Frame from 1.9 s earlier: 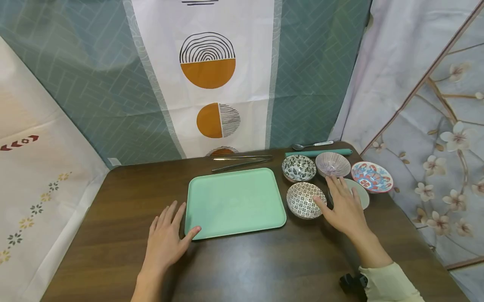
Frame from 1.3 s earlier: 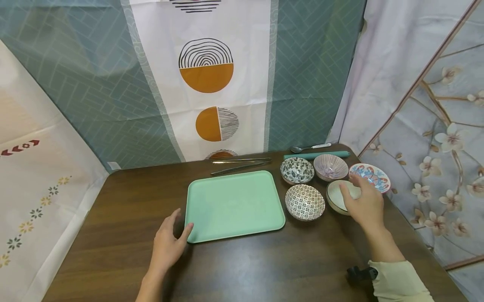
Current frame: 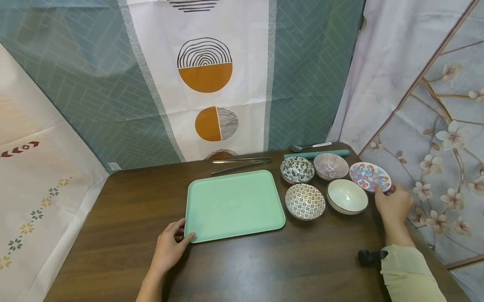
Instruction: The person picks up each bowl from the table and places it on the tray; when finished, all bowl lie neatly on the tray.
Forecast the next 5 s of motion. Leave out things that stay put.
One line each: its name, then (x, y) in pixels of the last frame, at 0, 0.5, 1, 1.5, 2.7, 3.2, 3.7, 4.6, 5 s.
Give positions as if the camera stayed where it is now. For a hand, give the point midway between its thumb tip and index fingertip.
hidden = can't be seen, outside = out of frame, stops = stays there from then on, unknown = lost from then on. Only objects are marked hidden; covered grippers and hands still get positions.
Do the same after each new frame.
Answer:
red and blue floral bowl: (370, 178) (370, 178) (375, 164) (339, 156) (250, 167) (226, 177) (212, 182) (203, 181) (203, 181)
right hand: (384, 186) (387, 187) (393, 171) (356, 157) (263, 164) (238, 172) (224, 176) (224, 175) (236, 172)

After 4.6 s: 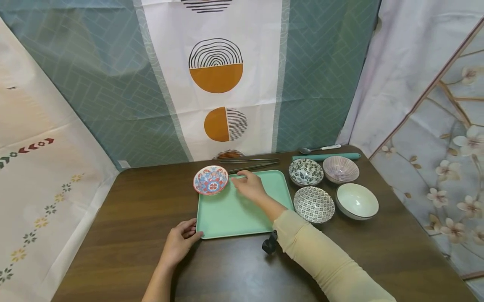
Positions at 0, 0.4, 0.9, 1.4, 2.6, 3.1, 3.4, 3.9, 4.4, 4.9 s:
white bowl with dark rim: (357, 201) (357, 201) (357, 201) (357, 201) (357, 201) (357, 201) (357, 202) (360, 198) (359, 179) (320, 173)
right hand: (232, 175) (244, 173) (264, 170) (285, 169) (353, 174) (369, 188) (370, 195) (374, 192) (376, 174) (333, 164)

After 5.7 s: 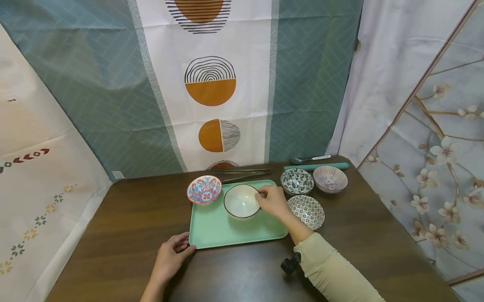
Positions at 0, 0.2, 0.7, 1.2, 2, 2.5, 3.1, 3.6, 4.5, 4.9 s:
white bowl with dark rim: (242, 202) (233, 207) (216, 217) (204, 224) stops
right hand: (253, 195) (244, 200) (227, 209) (216, 214) (236, 198) (283, 169) (329, 168) (348, 175) (347, 181) (349, 178)

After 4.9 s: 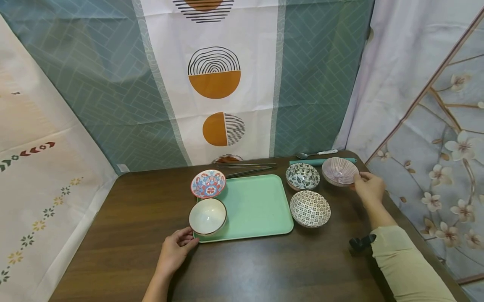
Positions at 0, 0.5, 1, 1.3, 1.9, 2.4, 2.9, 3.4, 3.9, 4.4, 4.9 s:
purple striped bowl: (340, 172) (334, 163) (316, 162) (298, 163) (253, 178) (242, 185) (242, 182) (243, 186) (239, 195) stops
right hand: (357, 174) (351, 163) (332, 160) (312, 160) (266, 174) (256, 181) (255, 175) (254, 184) (250, 189) (263, 174) (288, 165)

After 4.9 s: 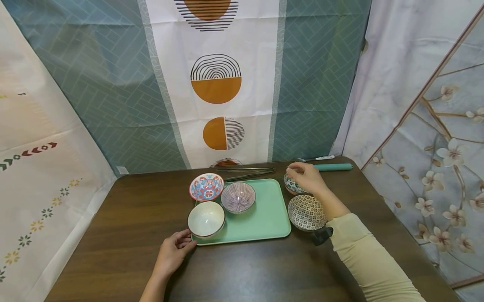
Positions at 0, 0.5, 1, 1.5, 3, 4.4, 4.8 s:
dark green leaf-patterned bowl: (296, 183) (296, 183) (296, 183) (300, 180) (288, 168) (268, 181) (268, 182)
right hand: (286, 169) (306, 166) (317, 167) (311, 178) (300, 165) (283, 174) (294, 177)

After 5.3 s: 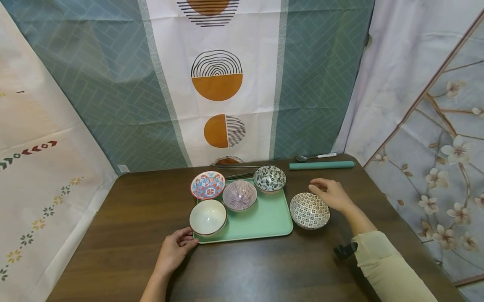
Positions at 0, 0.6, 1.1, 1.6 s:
right hand: (309, 184) (313, 196) (314, 199) (311, 191)

